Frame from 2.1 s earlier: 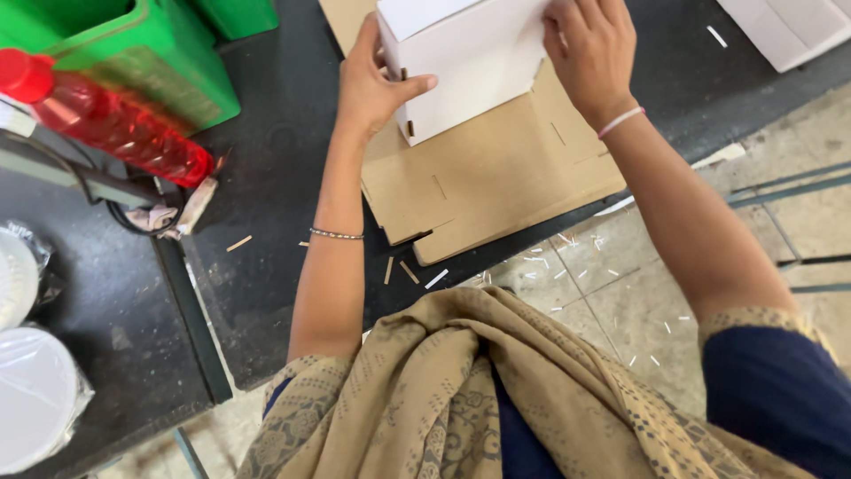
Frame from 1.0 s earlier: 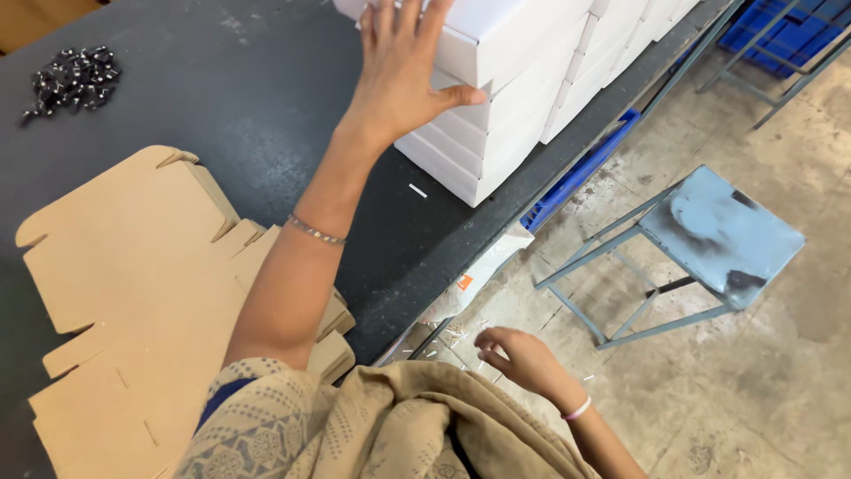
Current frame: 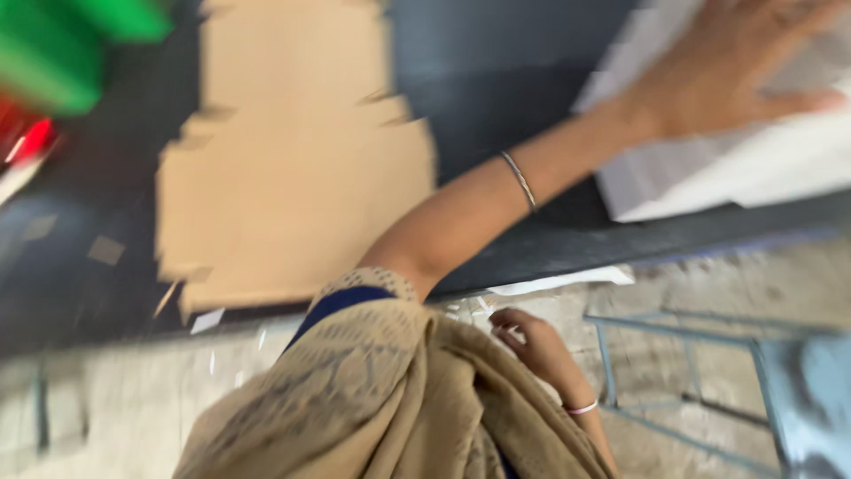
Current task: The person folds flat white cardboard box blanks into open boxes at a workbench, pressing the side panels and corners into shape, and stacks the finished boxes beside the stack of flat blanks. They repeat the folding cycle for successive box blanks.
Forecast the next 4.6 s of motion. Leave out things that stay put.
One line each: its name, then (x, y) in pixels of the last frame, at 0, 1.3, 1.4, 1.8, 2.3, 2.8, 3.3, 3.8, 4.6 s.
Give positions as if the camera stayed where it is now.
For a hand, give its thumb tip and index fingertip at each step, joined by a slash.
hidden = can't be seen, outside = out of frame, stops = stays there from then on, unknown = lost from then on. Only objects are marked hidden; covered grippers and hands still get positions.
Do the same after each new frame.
white folding box with brown interior: (295, 166) (288, 215) (291, 214) (297, 208) (306, 205) (284, 201) (302, 183) (315, 197) (327, 214)
left hand: (785, 108)/outside (253, 222)/(211, 202) (253, 221)/(210, 201) (248, 219)/(206, 199) (237, 261)/(232, 241) (328, 268)/(296, 228) (227, 139)/(239, 149) (286, 173)/(284, 148) (151, 188)/(173, 175)
right hand: (498, 331)/(494, 318) (445, 205)/(491, 181) (443, 199)/(486, 176) (456, 201)/(463, 173) (476, 226)/(478, 201) (322, 268)/(343, 227) (369, 131)/(386, 129) (355, 166)/(359, 139) (449, 143)/(420, 156)

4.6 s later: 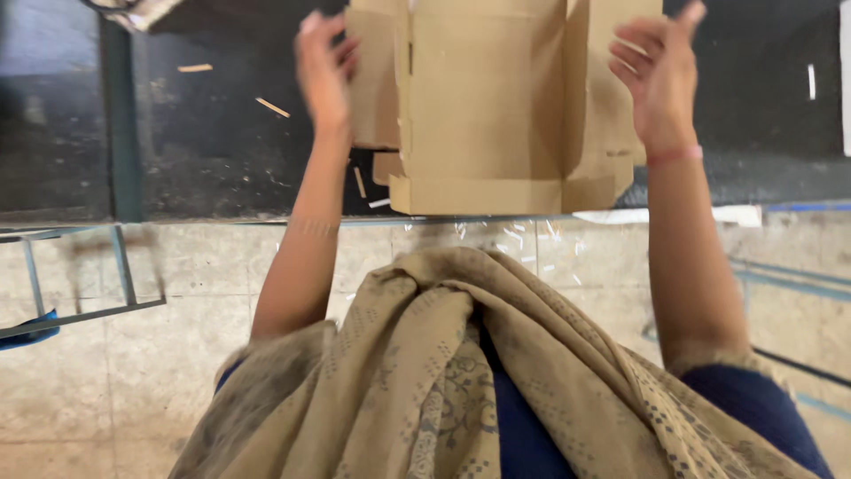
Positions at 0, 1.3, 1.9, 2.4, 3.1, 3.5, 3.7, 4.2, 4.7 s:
white folding box with brown interior: (489, 93) (508, 80) (519, 82) (518, 66) (516, 64) (539, 53) (545, 59) (540, 60) (546, 42)
left hand: (318, 26)/(334, 15) (331, 90)/(331, 60) outside (416, 24)/(409, 6) (431, 35)/outside (462, 121)/(429, 97) (525, 148)/(516, 103) (527, 140)/(505, 120) (511, 134)/(503, 119)
right hand: (698, 14)/(633, 30) (529, 164)/(520, 156) (542, 176)/(533, 169) (513, 163)/(481, 144) (472, 171)/(497, 134) (533, 143)/(524, 120) (543, 143)/(542, 122) (523, 137)/(545, 133) (516, 139)/(537, 131)

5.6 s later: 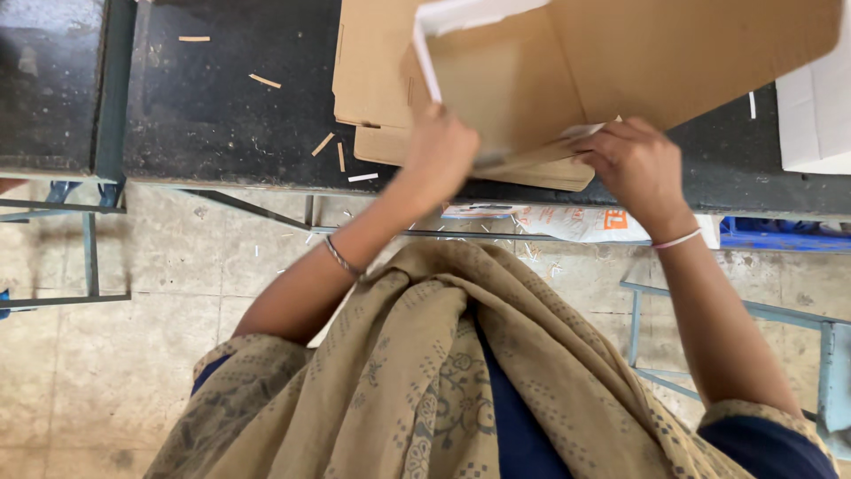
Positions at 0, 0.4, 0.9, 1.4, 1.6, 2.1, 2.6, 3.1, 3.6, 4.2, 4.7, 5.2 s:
white folding box with brown interior: (532, 73) (551, 70) (546, 80) (550, 79) (543, 77) (537, 67) (536, 71) (529, 54) (528, 71) (467, 28) (436, 48) (436, 48)
left hand: (464, 149)/(463, 150) (514, 165)/(485, 143) (505, 162)/(496, 146) (498, 148)/(494, 148) (497, 135)/(501, 115) (499, 116)/(503, 78) (525, 138)/(504, 130) (505, 139)/(484, 143) (449, 173)/(458, 162) (441, 109)/(448, 105) (158, 125)/(94, 112) outside
right hand: (581, 153)/(583, 143) (586, 154)/(582, 122) (591, 160)/(561, 130) (611, 149)/(571, 134) (600, 131)/(583, 121) (579, 107)/(555, 83) (529, 151)/(547, 125) (513, 141)/(535, 105) (580, 147)/(583, 118) (558, 134)/(555, 110) (438, 159)/(432, 153) (351, 163)/(338, 164)

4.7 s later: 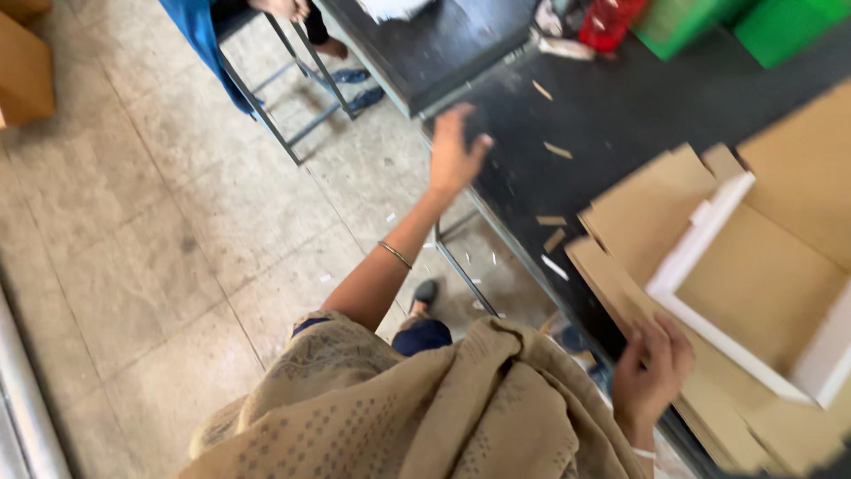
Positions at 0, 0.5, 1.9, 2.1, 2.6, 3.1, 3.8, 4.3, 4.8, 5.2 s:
white folding box with brown interior: (758, 279) (758, 279) (758, 279) (758, 279) (766, 283) (775, 286) (746, 291) outside (843, 249) outside
wrapped round light with black clips: (396, 7) outside (820, 264) (782, 291) (763, 293) (763, 293) hidden hidden hidden hidden
wrapped round white light: hidden hidden (548, 127) (559, 112) stops
left hand: (487, 135)/(469, 100) outside (522, 94)/(523, 70) (576, 107)/(582, 69) unknown
right hand: (637, 334)/(638, 326) (567, 268)/(559, 260) outside (846, 323)/outside unknown

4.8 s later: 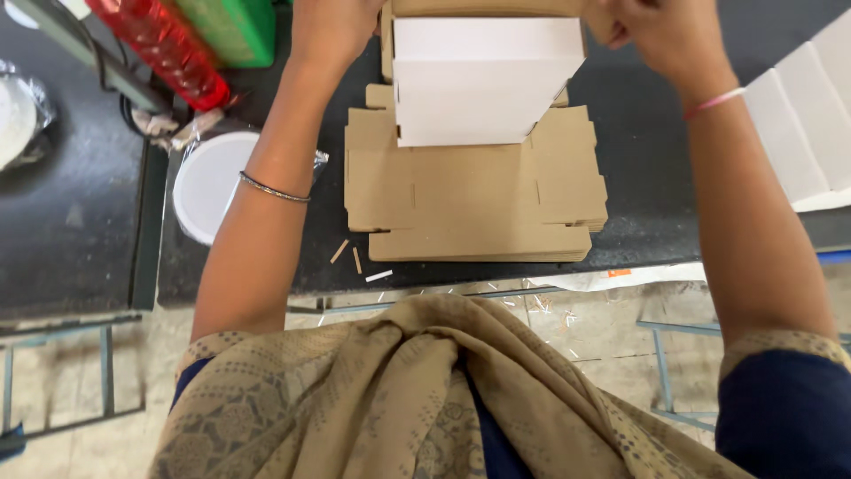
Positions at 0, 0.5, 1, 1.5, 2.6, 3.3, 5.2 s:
white folding box with brown interior: (481, 77) (469, 70) (448, 55) (465, 54) hidden outside hidden
right hand: (619, 5)/(617, 11) (603, 10)/(614, 27) (593, 60)/(598, 28) (572, 95)/(586, 77) (664, 320)/(652, 314) (741, 270)/(726, 260) outside

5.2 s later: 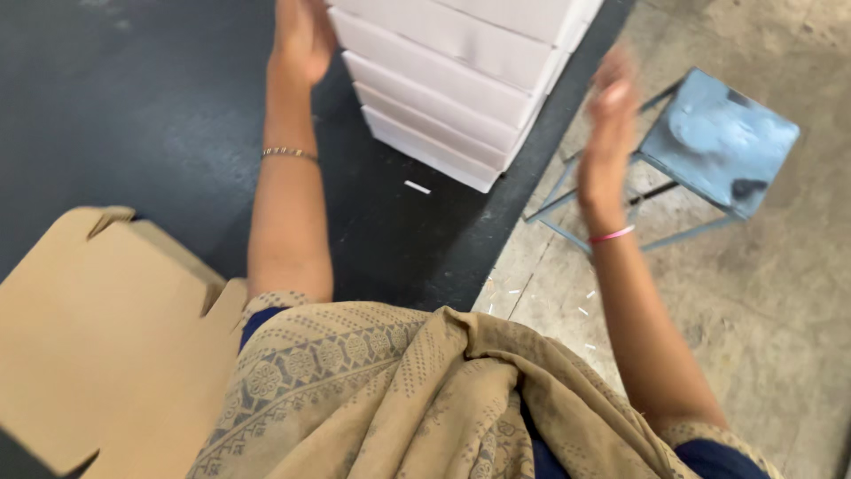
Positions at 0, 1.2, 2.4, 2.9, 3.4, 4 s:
right hand: (602, 102)/(608, 69) (534, 142)/(555, 113) outside outside (509, 38)/(529, 26) (684, 123)/(692, 122)

